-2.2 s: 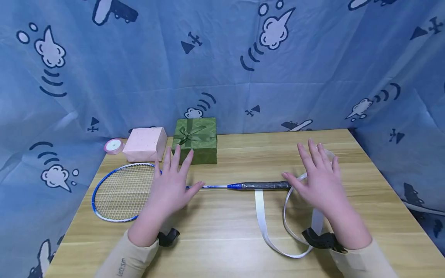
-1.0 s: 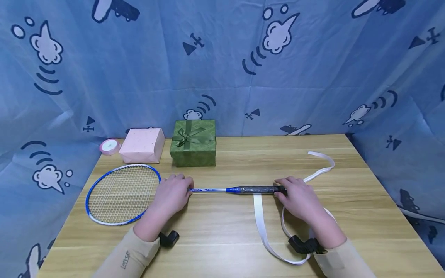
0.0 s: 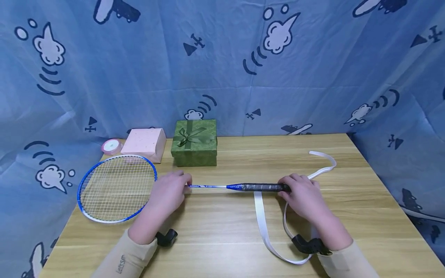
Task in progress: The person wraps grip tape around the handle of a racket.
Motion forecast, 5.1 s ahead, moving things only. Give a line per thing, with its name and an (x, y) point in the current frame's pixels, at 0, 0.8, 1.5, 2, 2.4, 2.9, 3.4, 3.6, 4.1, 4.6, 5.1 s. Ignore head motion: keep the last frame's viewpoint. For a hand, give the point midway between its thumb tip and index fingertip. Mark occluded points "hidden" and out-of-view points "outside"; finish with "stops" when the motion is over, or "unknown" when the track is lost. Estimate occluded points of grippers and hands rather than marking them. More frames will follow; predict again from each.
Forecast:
blue and white badminton racket: (189, 186) (185, 173) (179, 163) (167, 168) (166, 167) (161, 167) (160, 168) (160, 168) (160, 168) (159, 168) (162, 173)
white grip tape strip: (295, 262) (295, 262) (295, 262) (295, 262) (295, 262) (295, 262) (295, 262) (290, 260) (288, 258) (262, 242) (257, 230)
left hand: (197, 188) (191, 172) (198, 164) (216, 170) (221, 172) (219, 169) (218, 168) (217, 168) (217, 168) (218, 166) (223, 169)
right hand: (286, 188) (290, 176) (293, 168) (283, 168) (282, 169) (287, 168) (264, 198) (264, 197) (261, 195) (246, 181) (245, 174)

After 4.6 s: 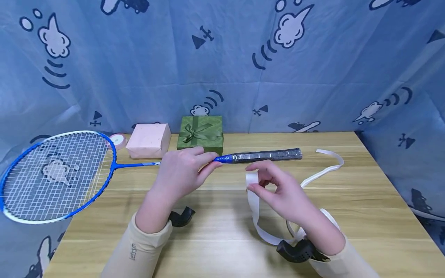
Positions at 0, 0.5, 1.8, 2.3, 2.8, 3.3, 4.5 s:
blue and white badminton racket: (165, 164) (169, 169) (171, 171) stops
white grip tape strip: (275, 242) (270, 228) (274, 233) (269, 223) (268, 220) (268, 227) (264, 225)
left hand: (226, 162) (232, 165) (234, 166) (230, 167) (231, 161) (238, 163) (231, 161)
right hand: (255, 179) (255, 171) (255, 170) (254, 166) (252, 166) (253, 166) (250, 173)

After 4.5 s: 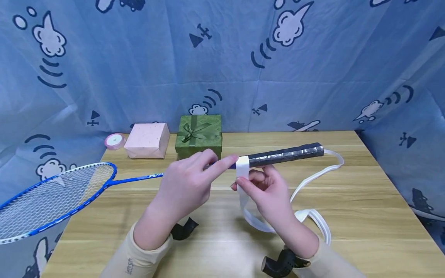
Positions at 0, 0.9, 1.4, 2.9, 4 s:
blue and white badminton racket: (167, 175) (169, 178) (166, 172) (164, 180) (168, 187)
white grip tape strip: (262, 227) (262, 230) (262, 228) (248, 210) (248, 204)
left hand: (229, 162) (230, 169) (239, 170) (234, 171) (239, 172)
right hand: (249, 174) (249, 173) (249, 173) (240, 182) (244, 181)

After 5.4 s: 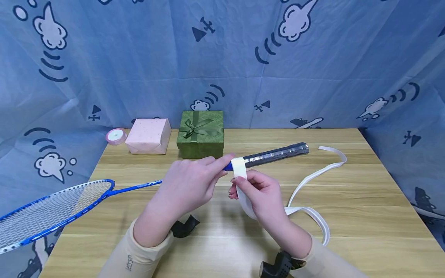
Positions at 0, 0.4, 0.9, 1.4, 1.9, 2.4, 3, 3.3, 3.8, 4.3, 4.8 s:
blue and white badminton racket: (167, 181) (169, 182) (172, 167) (169, 162) (167, 165) (168, 168) (183, 155) (181, 156) (179, 158) (180, 160) (185, 156)
white grip tape strip: (248, 206) (247, 205) (255, 196) (261, 193) (258, 180) (255, 161) (273, 154) (274, 153) (272, 154) (272, 153) (279, 150)
left hand: (237, 166) (239, 171) (225, 164) (220, 159) (219, 161) (219, 162) (214, 150) (215, 153) (214, 155) (215, 157) (210, 149)
right hand: (242, 181) (243, 172) (256, 168) (256, 164) (257, 167) (261, 169) (278, 164) (280, 163) (277, 163) (277, 163) (283, 160)

